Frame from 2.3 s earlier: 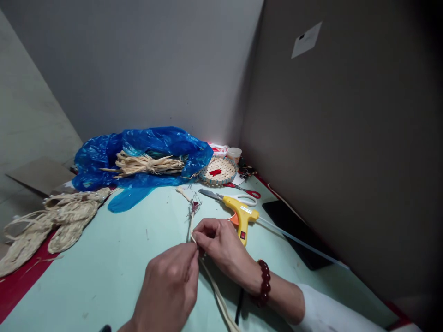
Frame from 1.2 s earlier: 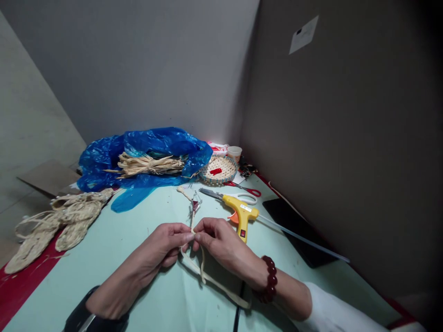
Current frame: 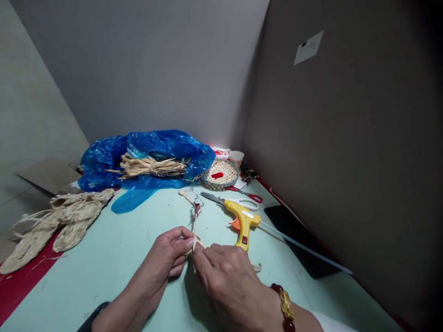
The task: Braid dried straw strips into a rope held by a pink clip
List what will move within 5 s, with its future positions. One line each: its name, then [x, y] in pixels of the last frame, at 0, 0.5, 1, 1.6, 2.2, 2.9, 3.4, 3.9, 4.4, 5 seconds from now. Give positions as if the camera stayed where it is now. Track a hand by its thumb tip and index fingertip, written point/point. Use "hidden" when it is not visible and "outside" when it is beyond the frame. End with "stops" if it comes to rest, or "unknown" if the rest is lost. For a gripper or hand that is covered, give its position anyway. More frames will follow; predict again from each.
left hand: [200, 235]/[193, 242] [201, 237]/[196, 241] [199, 238]/[195, 241] [198, 240]/[192, 236] [190, 242]/[191, 252] [191, 251]/[194, 261] [204, 270]/[210, 273] [210, 239]/[203, 247] [207, 243]/[201, 248] [205, 239]/[197, 247]
right hand: [202, 268]/[194, 264] [201, 242]/[197, 237] [204, 239]/[199, 252] [194, 241]/[194, 256] [201, 241]/[201, 251] [201, 241]/[197, 251] [198, 245]/[197, 248] [202, 237]/[204, 245] [209, 242]/[205, 241] [211, 250]/[208, 254]

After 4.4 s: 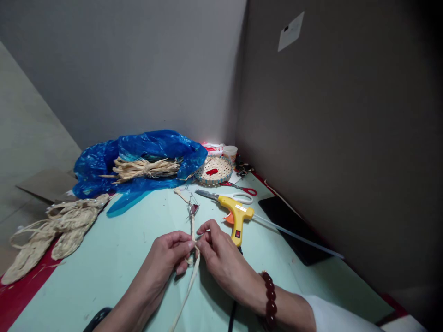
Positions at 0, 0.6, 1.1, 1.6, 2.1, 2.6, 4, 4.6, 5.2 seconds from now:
dried straw strip: [278, 196] [278, 196] [278, 196] [258, 219] [224, 256] [214, 236] [227, 200] [211, 230] [207, 234]
left hand: [199, 240]/[194, 245] [196, 236]/[190, 245] [195, 234]/[186, 247] [199, 239]/[189, 249] [196, 244]/[184, 248] [195, 237]/[187, 247] [196, 238]/[191, 248] [197, 236]/[192, 244] [195, 238]/[194, 241]
right hand: [201, 239]/[197, 238] [202, 247]/[200, 251] [282, 193]/[278, 194] unknown

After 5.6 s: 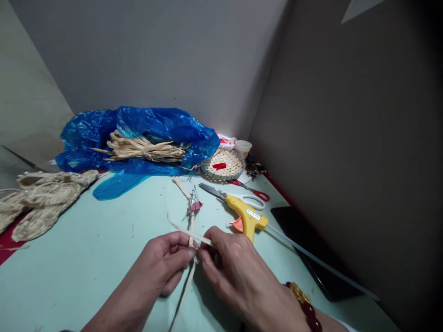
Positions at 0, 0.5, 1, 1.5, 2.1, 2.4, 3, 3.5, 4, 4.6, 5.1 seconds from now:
braided straw rope: [192, 243] [191, 242] [190, 242] [191, 244] [191, 245] [191, 245] [189, 244] [189, 245] [188, 246] [182, 246] [184, 244]
dried straw strip: [206, 241] [211, 244] [212, 273] [214, 271] [215, 265] [214, 270] [201, 250] [200, 251] [265, 280] [168, 304] [169, 297]
left hand: [203, 247]/[198, 252] [202, 245]/[194, 251] [202, 243]/[194, 254] [201, 244]/[191, 255] [201, 247]/[196, 254] [202, 246]/[195, 255] [202, 243]/[191, 255] [200, 244]/[190, 257] [196, 250]/[193, 258] [191, 251]/[190, 256] [192, 243]/[194, 243]
right hand: [204, 253]/[213, 263] [214, 248]/[216, 259] [232, 294]/[245, 309] [238, 298]/[250, 321] [229, 289]/[246, 317] [231, 285]/[240, 303] [206, 262]/[208, 261] [206, 254]/[203, 256] [191, 274]/[182, 275] [186, 271]/[182, 252] [179, 266]/[182, 262]

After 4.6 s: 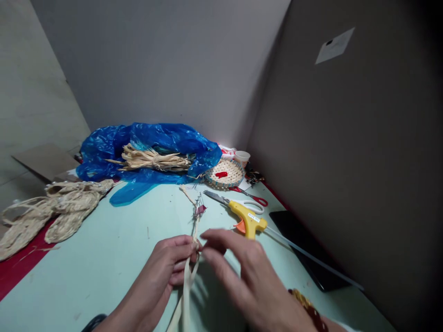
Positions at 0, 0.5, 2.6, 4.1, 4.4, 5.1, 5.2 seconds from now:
braided straw rope: [195, 243] [196, 242] [203, 240] [205, 245] [206, 243] [202, 243] [200, 243]
left hand: [202, 247]/[201, 252] [202, 241]/[203, 243] [204, 261]/[211, 251] [214, 245]/[203, 260] [212, 247]/[202, 263] [212, 247]/[203, 258] [214, 250]/[206, 259]
right hand: [201, 260]/[196, 246] [194, 259]/[195, 256] [205, 243]/[207, 250] [231, 273]/[216, 258] [219, 270]/[212, 277] [205, 281]/[202, 284] [215, 253]/[216, 255]

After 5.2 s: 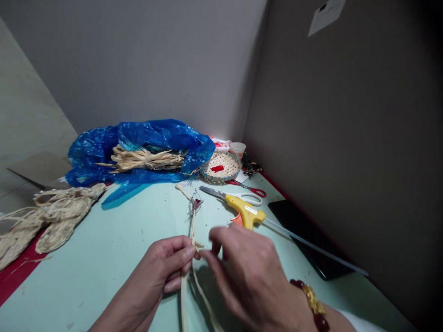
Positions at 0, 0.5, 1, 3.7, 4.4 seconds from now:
braided straw rope: [192, 243] [195, 244] [196, 244] [194, 245] [199, 250]
left hand: [206, 249]/[199, 258] [204, 248]/[197, 263] [200, 254]/[196, 270] [201, 272]/[199, 284] [205, 252]/[202, 261]
right hand: [207, 253]/[208, 254] [209, 247]/[203, 256] [204, 244]/[203, 253] [200, 253]/[194, 260] [210, 256]/[203, 246]

